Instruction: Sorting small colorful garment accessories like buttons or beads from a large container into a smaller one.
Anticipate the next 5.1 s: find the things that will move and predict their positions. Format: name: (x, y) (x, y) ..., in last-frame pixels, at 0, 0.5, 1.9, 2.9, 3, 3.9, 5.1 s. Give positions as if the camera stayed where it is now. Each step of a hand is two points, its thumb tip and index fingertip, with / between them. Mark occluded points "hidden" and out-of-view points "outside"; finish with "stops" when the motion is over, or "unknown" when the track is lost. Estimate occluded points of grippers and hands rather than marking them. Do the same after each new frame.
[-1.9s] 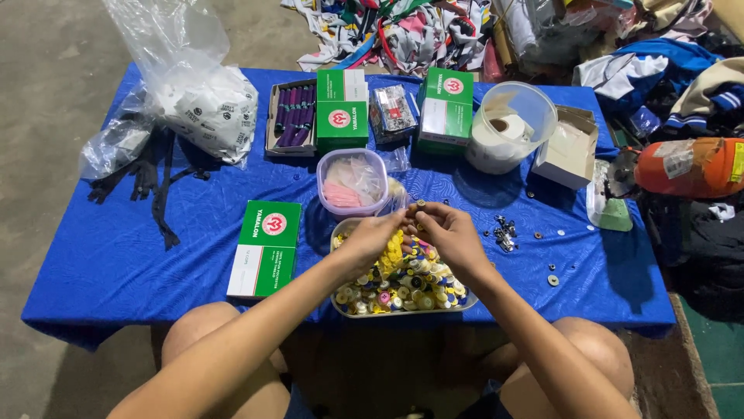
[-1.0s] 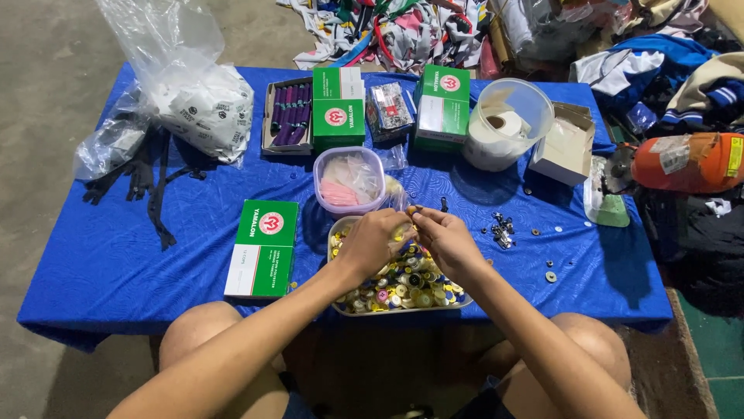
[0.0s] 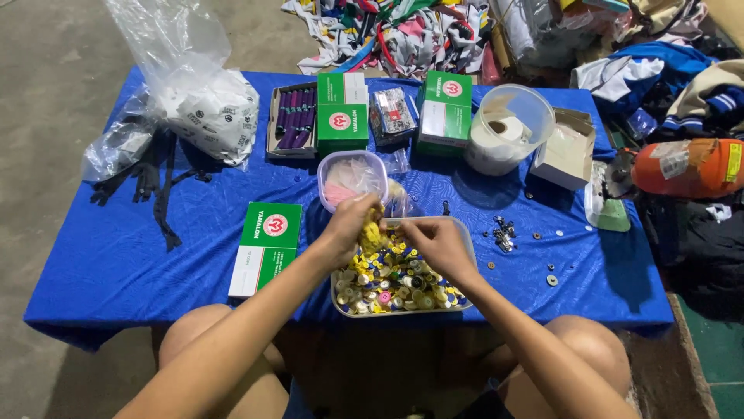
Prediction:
small bag of yellow buttons: (372, 230) (386, 221) (397, 229) (401, 226) (402, 226) (397, 227) (395, 228)
left hand: (384, 208)/(381, 207) (398, 207)/(398, 205) (420, 240)/(408, 242) (407, 240)/(413, 231) (407, 245)/(415, 233) (410, 229)/(417, 227) (414, 233)/(425, 225)
right hand: (401, 224)/(398, 225) (417, 213)/(396, 222) (411, 199)/(374, 202) (417, 203)/(397, 199) (418, 202)/(399, 200) (406, 219)/(404, 207) (401, 226)/(397, 222)

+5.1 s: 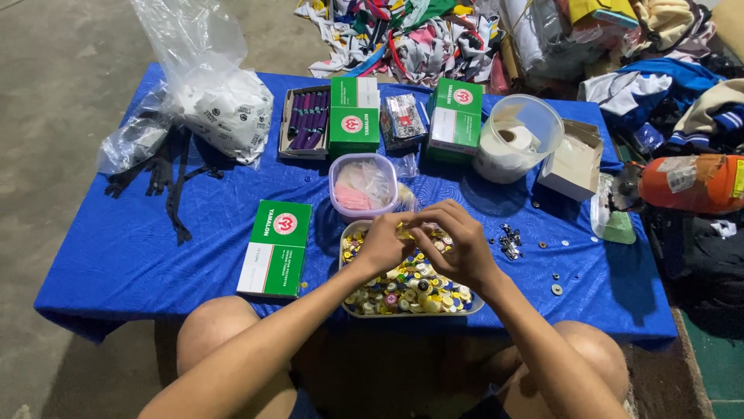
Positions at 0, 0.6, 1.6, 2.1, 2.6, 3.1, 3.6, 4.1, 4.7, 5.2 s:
small bag of yellow buttons: (406, 230) (411, 236) (413, 235) (416, 219) (443, 189) (412, 199) (424, 201) stops
small clear plastic bag: hidden hidden hidden hidden hidden hidden (403, 201) (408, 216) (405, 203) (396, 237)
left hand: (423, 236)/(434, 229) (421, 241)/(426, 238) (434, 241)/(442, 221) (432, 233)/(432, 216) (399, 201)/(381, 195) (382, 203)/(372, 200) (395, 199)/(403, 193) (399, 196)/(400, 189) (388, 160)/(400, 183) (424, 218)/(422, 239)
right hand: (412, 228)/(409, 224) (420, 245)/(418, 240) (420, 235)/(421, 228) (428, 206)/(436, 191) (447, 175)/(453, 181) (419, 192)/(423, 194) (421, 227)/(425, 212) (423, 219)/(424, 214) (418, 206)/(424, 199) (409, 234)/(414, 216)

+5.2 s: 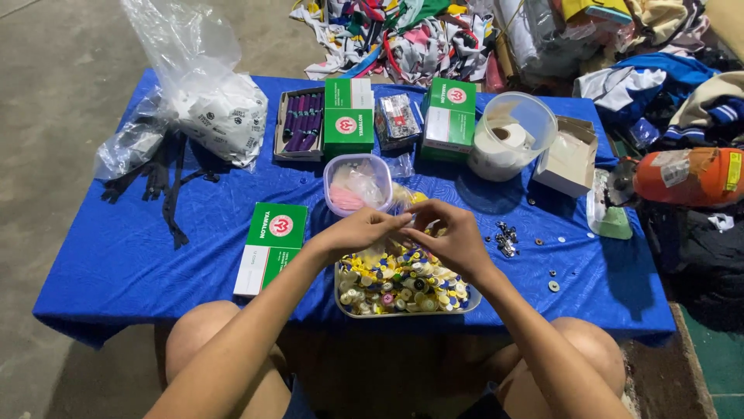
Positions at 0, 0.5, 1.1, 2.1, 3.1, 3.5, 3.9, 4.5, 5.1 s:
small clear plastic bag: (389, 236) (388, 223) (402, 225) (397, 222) (387, 198) (401, 197) (387, 203) stops
white button: hidden hidden hidden hidden hidden hidden (380, 249) (398, 234) hidden
left hand: (416, 217)/(416, 238) (409, 200)/(406, 220) (412, 226)/(410, 233) (409, 227)/(406, 224) (406, 208)/(397, 188) (417, 199)/(406, 188) (398, 204)/(387, 193) (394, 216)/(387, 203) (394, 216)/(386, 203)
right hand: (402, 233)/(407, 214) (408, 226)/(406, 221) (411, 238)/(402, 238) (402, 229)/(396, 230) (371, 266)/(369, 247) (344, 292)/(346, 271) (376, 254)/(373, 255) (388, 249)/(384, 237) (403, 259)/(394, 238)

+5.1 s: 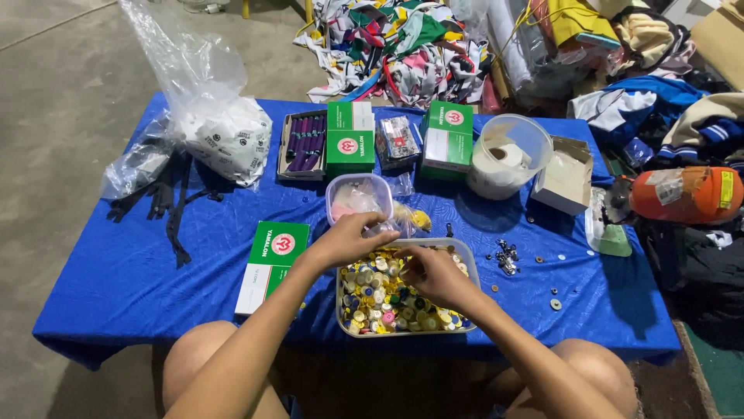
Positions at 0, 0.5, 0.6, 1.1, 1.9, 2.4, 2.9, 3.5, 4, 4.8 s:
small clear plastic bag: (388, 227) (388, 218) (390, 207) (394, 215) (383, 227) (384, 228) (383, 250) (391, 236) stops
left hand: (396, 234)/(388, 222) (402, 219)/(390, 209) (408, 211)/(396, 203) (409, 217)/(397, 206) (388, 234)/(378, 222) (389, 241)/(382, 222) (393, 272)/(390, 246) (407, 257)/(393, 236) (402, 255)/(391, 234) (412, 259)/(402, 233)
right hand: (405, 277)/(396, 256) (399, 271)/(390, 269) (389, 270)/(382, 268) (395, 273)/(392, 273) (376, 285)/(372, 282) (392, 267)/(386, 256) (411, 251)/(409, 237) (403, 240)/(397, 217) (412, 238)/(410, 219) (409, 242)/(403, 226)

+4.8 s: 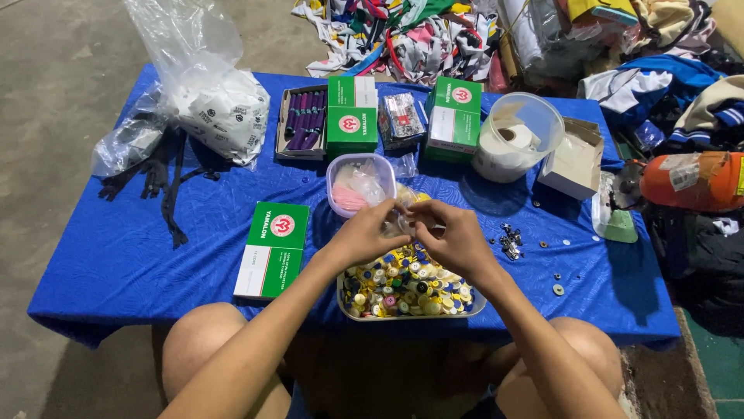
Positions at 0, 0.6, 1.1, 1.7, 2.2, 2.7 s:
small clear plastic bag: (399, 220) (396, 218) (385, 213) (377, 201) (373, 200) (388, 221)
left hand: (416, 243)/(405, 216) (414, 236)/(409, 204) (399, 187)/(402, 182) (353, 155)/(391, 168) (399, 195)/(388, 194) (400, 234)/(402, 216)
right hand: (413, 226)/(407, 209) (413, 222)/(399, 189) (421, 216)/(417, 208) (366, 275)/(364, 262) (371, 268)/(375, 260) (407, 237)/(405, 229)

